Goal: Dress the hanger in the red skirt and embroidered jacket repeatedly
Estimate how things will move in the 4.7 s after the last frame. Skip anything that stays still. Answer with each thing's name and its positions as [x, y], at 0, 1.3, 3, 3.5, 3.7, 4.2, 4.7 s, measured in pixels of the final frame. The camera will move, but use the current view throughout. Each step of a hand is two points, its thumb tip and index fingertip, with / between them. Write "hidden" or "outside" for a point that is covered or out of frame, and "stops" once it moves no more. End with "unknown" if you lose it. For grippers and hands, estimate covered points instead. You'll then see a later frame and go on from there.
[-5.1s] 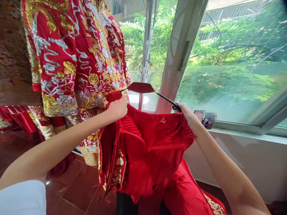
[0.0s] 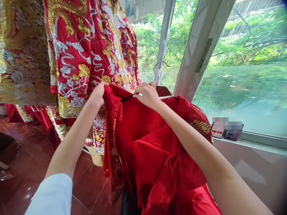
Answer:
left hand: [110, 79]/[111, 83] [132, 93]/[129, 100] unknown

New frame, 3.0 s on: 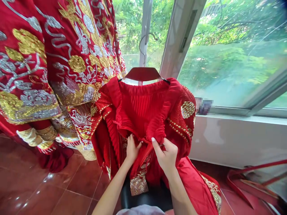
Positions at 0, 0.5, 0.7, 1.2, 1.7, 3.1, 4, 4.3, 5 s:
right hand: [153, 138]/[156, 148] [147, 159]/[148, 157] [138, 162]/[136, 163] [138, 159]/[137, 162] [135, 158]/[135, 164] [137, 146]/[135, 152] [139, 136]/[137, 141] [146, 129]/[148, 137] [131, 125]/[135, 124]

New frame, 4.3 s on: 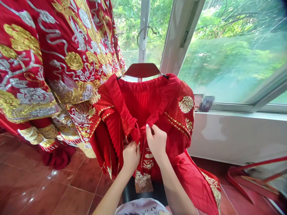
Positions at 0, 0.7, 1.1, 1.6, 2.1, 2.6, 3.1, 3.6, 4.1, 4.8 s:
left hand: [135, 145]/[137, 146] [137, 145]/[138, 148] [138, 139]/[135, 139] [134, 133]/[136, 135] [136, 135]/[137, 136] [134, 135]/[134, 139] [135, 135]/[136, 139] [134, 138]/[136, 139] [133, 137]/[136, 139] [135, 128]/[133, 129]
right hand: [145, 127]/[148, 136] [130, 124]/[135, 123] [137, 122]/[143, 131] [145, 136]/[145, 132] [136, 134]/[136, 133] [134, 134]/[136, 139] [135, 133]/[135, 135] [135, 132]/[134, 136] [136, 128]/[134, 133] [140, 127]/[140, 129]

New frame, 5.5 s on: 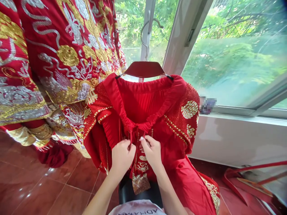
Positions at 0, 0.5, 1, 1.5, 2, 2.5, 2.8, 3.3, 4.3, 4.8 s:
red pleated skirt with gold embroidery: [143, 133] [144, 132] [144, 132] [144, 132] [145, 132] [145, 132] [145, 132] [145, 133] [145, 137] [148, 144]
left hand: [131, 143]/[130, 151] [140, 153]/[141, 160] [131, 148]/[136, 154] [137, 138]/[132, 139] [138, 140]/[135, 140] [138, 138]/[131, 140] [134, 141]/[129, 140] [125, 142]/[127, 140] [141, 141]/[139, 149] [89, 108]/[92, 112]
right hand: [141, 138]/[141, 145] [137, 141]/[135, 143] [138, 145]/[137, 145] [138, 145]/[138, 148] [137, 145]/[137, 147] [137, 145]/[136, 146] [136, 145]/[136, 147] [135, 144]/[135, 145] [142, 144]/[140, 142] [192, 111]/[188, 112]

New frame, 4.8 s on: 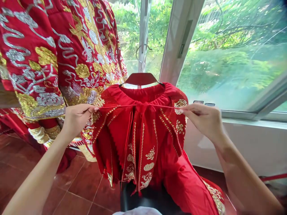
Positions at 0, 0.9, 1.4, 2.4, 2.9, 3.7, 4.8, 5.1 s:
left hand: [97, 108]/[100, 112] [133, 112]/[135, 113] [136, 106]/[133, 105] [138, 97]/[136, 100] [135, 103]/[134, 104] [133, 98]/[131, 96] [121, 94]/[120, 93] [118, 86]/[117, 92]
right hand: [178, 111]/[176, 112] [150, 109]/[143, 105] [150, 103]/[148, 99] [142, 92]/[149, 74] [139, 99]/[137, 82] [147, 95]/[146, 75] [166, 91]/[164, 75] [169, 89]/[164, 87]

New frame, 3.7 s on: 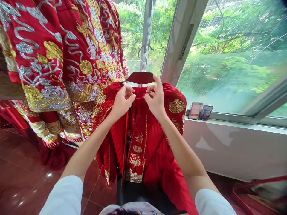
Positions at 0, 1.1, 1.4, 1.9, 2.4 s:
left hand: [134, 96]/[133, 94] [123, 91]/[122, 90] [120, 84]/[118, 90] [118, 87]/[117, 87] [114, 89]/[112, 88]
right hand: [147, 93]/[148, 74] [166, 90]/[165, 75] [169, 88]/[164, 86] [172, 83]/[175, 92] unknown

